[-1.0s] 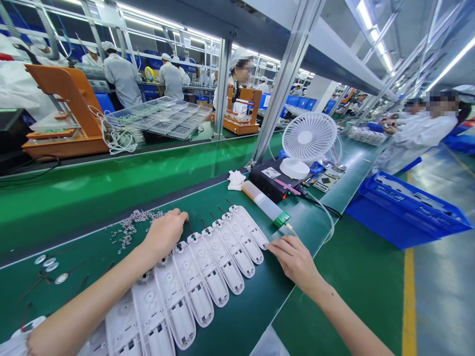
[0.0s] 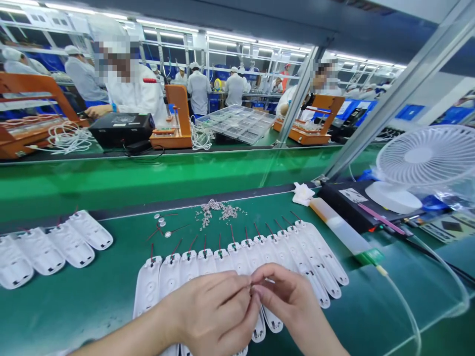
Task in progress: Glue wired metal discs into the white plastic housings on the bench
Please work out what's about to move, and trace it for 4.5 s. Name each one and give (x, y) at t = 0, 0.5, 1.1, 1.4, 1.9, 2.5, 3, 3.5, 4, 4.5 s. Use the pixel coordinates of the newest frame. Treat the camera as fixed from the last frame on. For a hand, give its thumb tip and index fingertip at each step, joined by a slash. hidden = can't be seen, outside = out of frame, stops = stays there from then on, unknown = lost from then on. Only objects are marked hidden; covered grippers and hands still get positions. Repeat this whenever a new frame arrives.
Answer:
small metal contact clip: (252, 286) (276, 288) hidden hidden hidden hidden hidden hidden hidden hidden
small metal contact clip: hidden hidden hidden (204, 214) (219, 232) (235, 273) (257, 283) hidden hidden hidden
small metal contact clip: hidden hidden hidden hidden hidden hidden hidden (203, 206) (205, 209) (223, 237)
left hand: (250, 319)/(262, 303) (202, 225)/(200, 225) (202, 215)/(206, 218) (202, 215)/(204, 217) (216, 230)/(218, 234) (240, 265)/(233, 273) (201, 216)/(202, 220) (198, 208)/(203, 207) (202, 209)/(206, 210) (220, 235)/(222, 237)
right hand: (253, 285)/(251, 286) (278, 283)/(279, 289) (260, 348)/(248, 351) outside outside/(213, 347) (247, 278)/(237, 276) (263, 286)/(258, 286) outside outside (219, 334)/(204, 327)

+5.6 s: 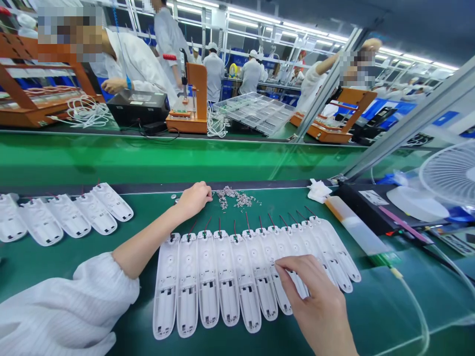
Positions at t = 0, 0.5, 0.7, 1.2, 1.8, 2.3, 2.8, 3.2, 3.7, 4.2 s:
small metal contact clip: hidden hidden (212, 195) (214, 196) (235, 246) (190, 308) hidden hidden hidden hidden
left hand: (209, 196)/(209, 200) (209, 195)/(213, 196) (208, 195)/(212, 196) (211, 197)/(215, 197) (231, 244)/(236, 246) (219, 229)/(221, 225) stops
right hand: (281, 268)/(276, 267) (219, 315)/(203, 323) (195, 331)/(183, 335) (195, 345)/(183, 335) (239, 252)/(234, 251) (202, 308)/(189, 313) (173, 339)/(160, 336) (188, 336)/(173, 330) (431, 248)/(419, 249) (406, 207)/(414, 208)

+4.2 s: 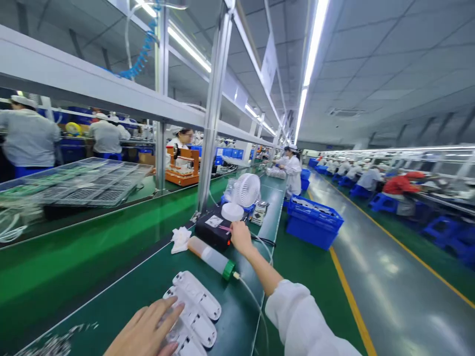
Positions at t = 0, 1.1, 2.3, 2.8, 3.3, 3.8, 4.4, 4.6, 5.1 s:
pink-handled metal tool: hidden (232, 313) (231, 337) (227, 347) (231, 342) outside outside outside outside
left hand: (181, 326)/(191, 299) (201, 317)/(211, 294) (201, 317)/(210, 295) (201, 317)/(210, 295) (200, 316)/(211, 293) outside/(206, 328) outside/(204, 332) stops
right hand: (227, 225)/(231, 222) (242, 333)/(230, 303) (243, 346)/(224, 321) outside/(222, 335) outside/(228, 330) outside/(216, 355) outside outside outside

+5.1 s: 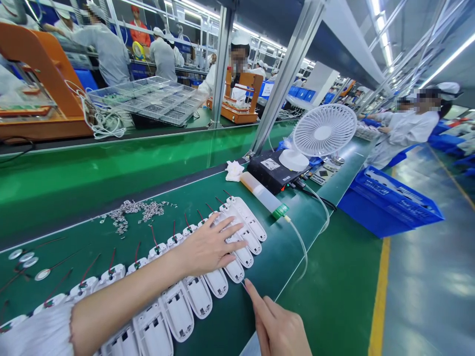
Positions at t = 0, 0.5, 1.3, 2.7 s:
pink-handled metal tool: (247, 288) (247, 293) (229, 298) (227, 306)
left hand: (237, 257)/(248, 244) (237, 258)/(248, 244) (237, 258)/(247, 244) (197, 292)/(216, 271)
right hand: (262, 306)/(247, 279) (259, 314)/(244, 285) (247, 326)/(227, 294) (234, 324)/(224, 290)

